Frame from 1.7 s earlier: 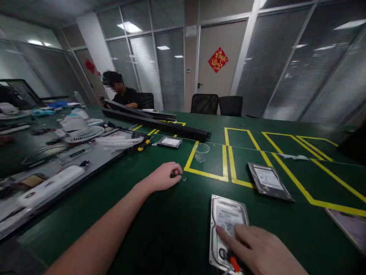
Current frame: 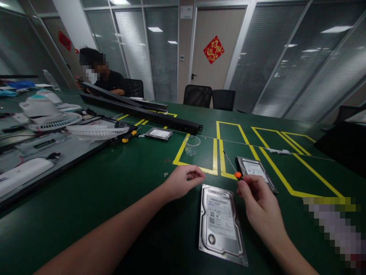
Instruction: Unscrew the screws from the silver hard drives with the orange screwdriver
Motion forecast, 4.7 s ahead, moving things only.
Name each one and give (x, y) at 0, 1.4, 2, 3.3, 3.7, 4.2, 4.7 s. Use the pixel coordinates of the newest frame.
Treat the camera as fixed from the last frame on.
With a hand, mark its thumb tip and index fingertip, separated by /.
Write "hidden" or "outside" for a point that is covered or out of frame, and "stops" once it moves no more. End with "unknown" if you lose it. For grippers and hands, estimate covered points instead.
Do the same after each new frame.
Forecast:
orange and black screwdriver: (238, 176) (236, 177) (236, 177) (220, 161) (219, 161) (216, 162) (215, 163)
left hand: (205, 181)/(205, 180) (202, 186)/(206, 188) (203, 186)/(206, 187) (200, 182)/(206, 182) (200, 181)/(206, 184) stops
right hand: (239, 181)/(240, 181) (238, 183)/(239, 183) (238, 183)/(239, 183) (217, 162)/(220, 145) (215, 163)/(217, 146) (213, 164)/(215, 143) (220, 155)/(213, 144)

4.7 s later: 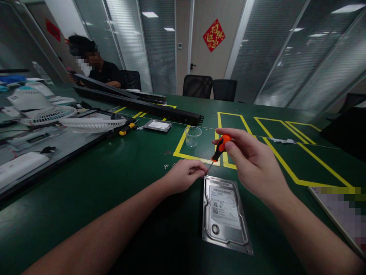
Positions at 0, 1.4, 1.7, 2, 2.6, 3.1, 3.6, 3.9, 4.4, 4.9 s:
right hand: (224, 142)/(216, 131) (219, 142)/(213, 136) (213, 147)/(222, 139) (221, 141)/(208, 134) (222, 140)/(210, 137) (212, 146)/(221, 140) (210, 148)/(225, 145) (224, 137)/(211, 138) (215, 145)/(219, 139) (213, 146)/(229, 142)

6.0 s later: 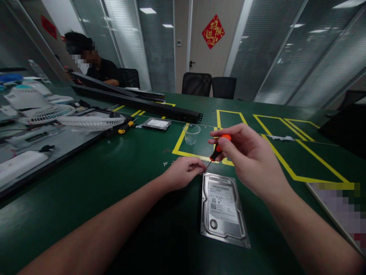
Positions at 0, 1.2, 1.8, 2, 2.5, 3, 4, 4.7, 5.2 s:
orange and black screwdriver: (217, 150) (217, 150) (243, 144) (242, 150) (237, 189) (228, 189) (229, 164) (238, 171) (235, 172)
silver hard drive: (222, 206) (222, 206) (222, 206) (222, 206) (223, 206) (214, 208) stops
left hand: (203, 170)/(207, 173) (203, 170)/(207, 172) (191, 155)/(194, 155) (171, 150)/(171, 152) (172, 164)/(170, 165) (177, 157)/(176, 159) (216, 165)/(213, 164) (206, 163)/(206, 164) (206, 163)/(205, 164)
right hand: (215, 137)/(217, 138) (210, 143)/(223, 139) (233, 127)/(238, 128) (220, 150)/(227, 150) (234, 210)/(227, 171) (223, 210)/(223, 184) (217, 165)/(213, 167) (235, 180)/(232, 182) (232, 179)/(229, 182)

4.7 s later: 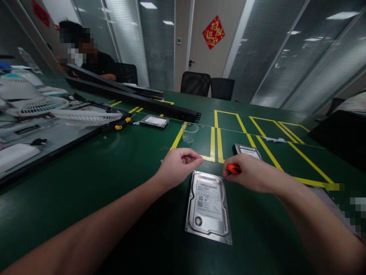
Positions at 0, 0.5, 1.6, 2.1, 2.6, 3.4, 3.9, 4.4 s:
orange and black screwdriver: (233, 169) (231, 170) (230, 170) (231, 169) (229, 170) (230, 168) (269, 144) (246, 147)
right hand: (230, 178)/(227, 179) (227, 177)/(224, 180) (228, 178)/(225, 181) (227, 178)/(224, 180) (227, 178)/(225, 181) (224, 176)/(222, 178) (259, 125)/(250, 128) (243, 135)/(240, 137)

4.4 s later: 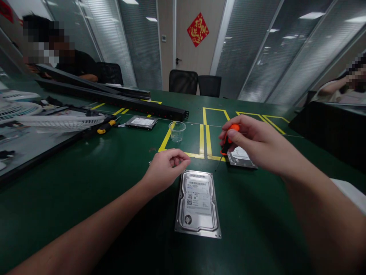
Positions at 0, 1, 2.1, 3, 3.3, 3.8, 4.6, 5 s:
orange and black screwdriver: (228, 142) (224, 145) (224, 148) (222, 148) (222, 148) (222, 148) (225, 149) (225, 150)
left hand: (190, 161)/(190, 162) (190, 162)/(190, 164) (225, 166)/(221, 157) (225, 159)/(225, 155) (226, 162)/(223, 152) (221, 158)/(223, 155) (223, 159)/(225, 157) (228, 164)/(223, 156)
right hand: (225, 130)/(223, 132) (219, 134)/(218, 136) (216, 142)/(223, 144) (219, 141)/(217, 135) (224, 140)/(220, 141) (231, 141)/(217, 144) (237, 140)/(221, 142) (212, 140)/(235, 149)

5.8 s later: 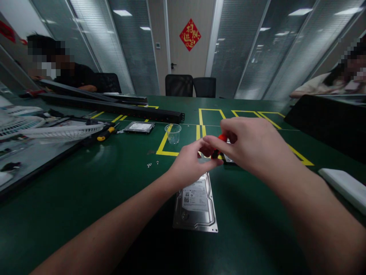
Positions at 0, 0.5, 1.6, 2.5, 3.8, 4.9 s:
right hand: (207, 137)/(226, 144) (222, 137)/(212, 140) (212, 141)/(211, 139) (216, 142)/(215, 142) (206, 142)/(223, 146) (211, 144)/(218, 144)

